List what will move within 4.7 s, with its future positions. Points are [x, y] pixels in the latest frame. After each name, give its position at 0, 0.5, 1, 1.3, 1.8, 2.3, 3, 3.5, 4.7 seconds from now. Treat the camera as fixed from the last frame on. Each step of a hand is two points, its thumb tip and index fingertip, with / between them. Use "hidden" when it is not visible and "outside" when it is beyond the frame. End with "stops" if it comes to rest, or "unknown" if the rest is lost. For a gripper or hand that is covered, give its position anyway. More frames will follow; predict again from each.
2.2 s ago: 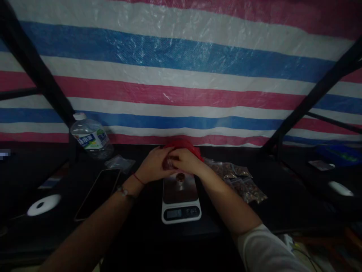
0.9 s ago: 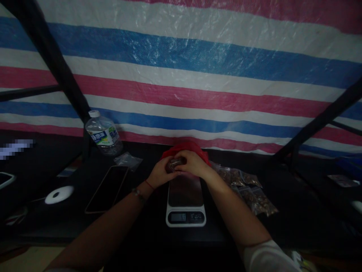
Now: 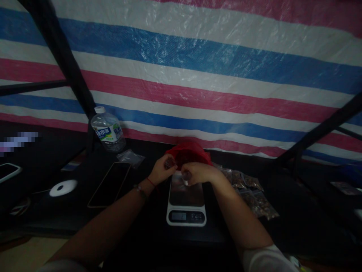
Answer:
small clear plastic cup: [186, 177] [185, 187] [185, 187] [185, 187] [185, 187] [186, 183] [187, 180] stops
small clear plastic cup: [169, 162] [172, 168] [172, 168] [172, 168] [173, 167] [173, 167] [174, 173] [163, 159] [165, 161]
left hand: [176, 167]/[175, 162] [180, 174]/[176, 169] [180, 179]/[179, 172] [181, 180]/[179, 170] [182, 178]/[179, 163] [181, 174]/[178, 160] [177, 182]/[180, 163] [170, 162]/[165, 158] [170, 162]/[169, 164]
right hand: [190, 185]/[183, 177] [176, 171]/[171, 173] [176, 177]/[172, 180] [176, 176]/[173, 180] [178, 165]/[176, 166] [184, 209]/[175, 192] [188, 185]/[187, 172] [202, 157]/[201, 157] [183, 161]/[178, 161]

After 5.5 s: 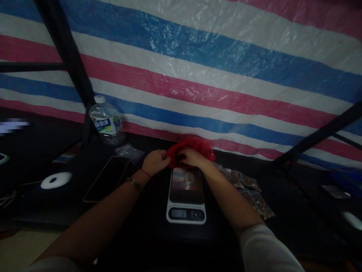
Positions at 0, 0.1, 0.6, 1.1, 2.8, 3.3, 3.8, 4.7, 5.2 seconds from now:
small clear plastic cup: [189, 179] [189, 179] [189, 179] [188, 178] [176, 160] stops
small clear plastic cup: [165, 156] [164, 154] [166, 170] hidden [165, 184] stops
left hand: [169, 157]/[167, 161] [169, 156]/[169, 153] [173, 181]/[175, 171] [193, 194]/[193, 175] [180, 162]/[180, 152] [179, 162]/[179, 152] [179, 162]/[179, 152] [182, 163]/[181, 153] [181, 163]/[178, 160]
right hand: [181, 161]/[177, 160] [178, 164]/[174, 161] [188, 154]/[184, 154] [183, 163]/[179, 163] [185, 165]/[181, 162] [188, 162]/[183, 162] [188, 163]/[185, 161] [180, 158]/[177, 158] [185, 152]/[180, 152]

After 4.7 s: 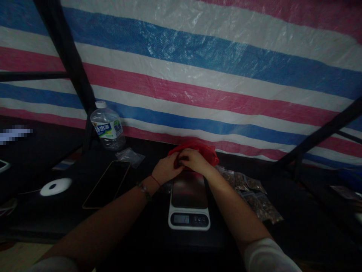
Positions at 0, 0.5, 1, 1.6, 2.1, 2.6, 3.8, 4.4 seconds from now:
left hand: [183, 166]/[182, 155] [182, 166]/[179, 163] [182, 165]/[179, 162] [182, 165]/[181, 156] stops
right hand: [182, 161]/[178, 161] [186, 155]/[182, 155] unknown

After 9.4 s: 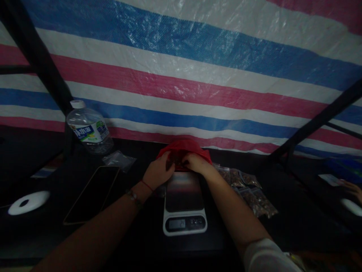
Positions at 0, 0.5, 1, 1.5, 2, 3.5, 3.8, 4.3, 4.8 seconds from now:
right hand: [186, 166]/[181, 166] [187, 166]/[184, 167] [177, 160]/[174, 160] [187, 164]/[182, 165] [181, 159]/[178, 160] [175, 169]/[172, 170] [175, 168]/[173, 170] [179, 159]/[174, 160] [172, 162]/[168, 161]

